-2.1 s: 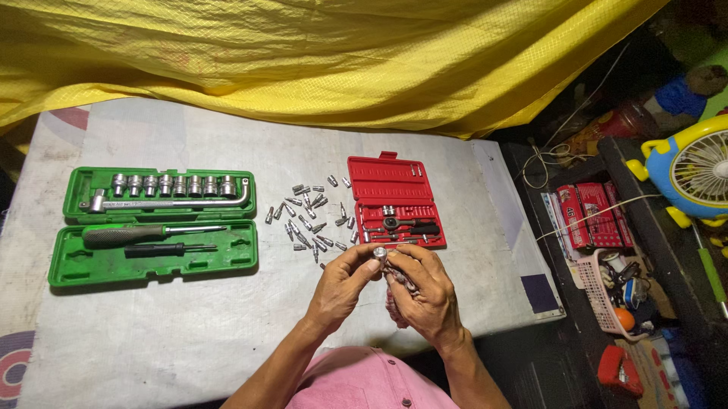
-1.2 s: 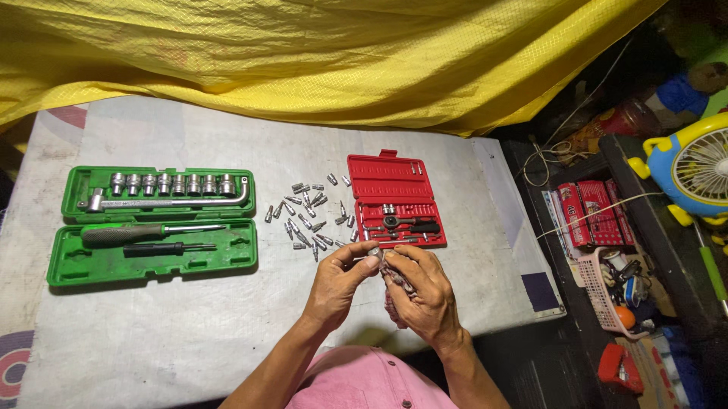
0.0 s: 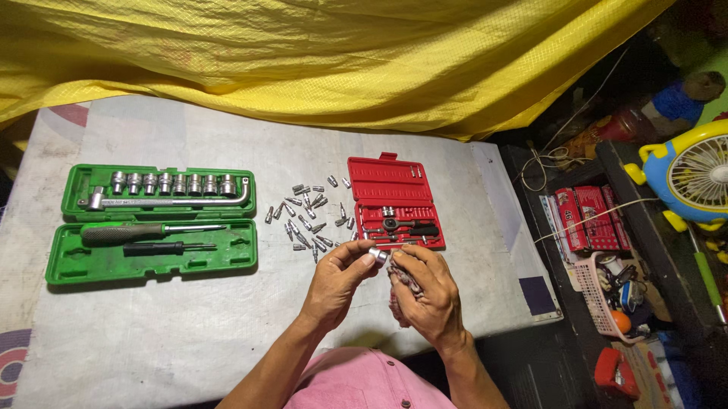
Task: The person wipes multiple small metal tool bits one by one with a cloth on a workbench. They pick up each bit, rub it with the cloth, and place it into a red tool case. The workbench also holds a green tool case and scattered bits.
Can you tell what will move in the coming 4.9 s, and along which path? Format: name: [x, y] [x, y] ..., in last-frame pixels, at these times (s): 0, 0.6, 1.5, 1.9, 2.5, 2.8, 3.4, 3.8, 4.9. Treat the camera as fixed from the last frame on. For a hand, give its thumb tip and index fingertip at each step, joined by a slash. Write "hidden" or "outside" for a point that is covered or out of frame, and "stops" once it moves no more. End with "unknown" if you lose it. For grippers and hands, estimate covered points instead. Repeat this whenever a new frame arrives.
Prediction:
left hand: [369, 258]/[375, 246] [371, 258]/[374, 248] [378, 267]/[385, 253] [377, 264]/[387, 252] [378, 266]/[381, 250] [377, 269]/[379, 252] [372, 265]/[377, 249] [380, 269]/[385, 250] [377, 272]/[383, 251]

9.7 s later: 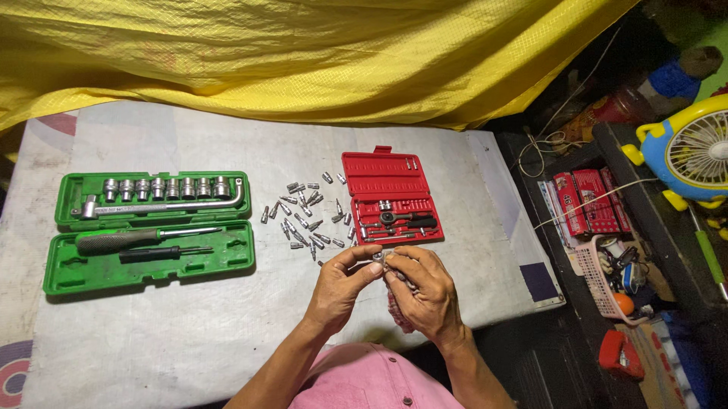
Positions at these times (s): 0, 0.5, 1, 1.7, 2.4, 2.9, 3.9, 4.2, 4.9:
left hand: [376, 267]/[380, 251] [374, 264]/[378, 249] [371, 262]/[375, 248] [367, 256]/[370, 240] [367, 259]/[373, 245] [365, 255]/[369, 240] [368, 258]/[373, 249] stops

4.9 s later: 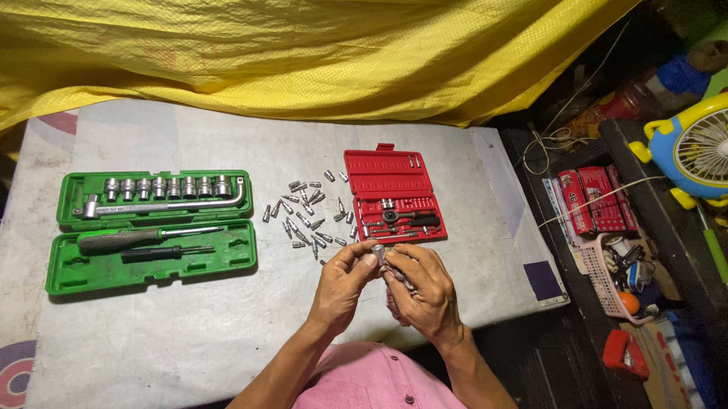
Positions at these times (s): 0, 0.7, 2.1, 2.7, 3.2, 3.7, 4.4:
small chrome socket: [378, 252] [368, 266] [370, 280] [376, 274] [380, 276] [367, 282] [362, 279]
pinkish-grey patterned cloth: [398, 286] [393, 292] [418, 295] [428, 291] [427, 288] [418, 295] [400, 294]
left hand: [372, 257]/[380, 244] [369, 273]/[368, 253] [373, 288]/[366, 270] [377, 283]/[367, 270] [382, 284]/[375, 273] [373, 288]/[366, 279] [365, 286]/[359, 276]
right hand: [390, 274]/[391, 254] [382, 283]/[385, 263] [409, 296]/[411, 279] [418, 288]/[422, 267] [417, 289]/[422, 272] [408, 291]/[407, 273] [394, 292]/[391, 271]

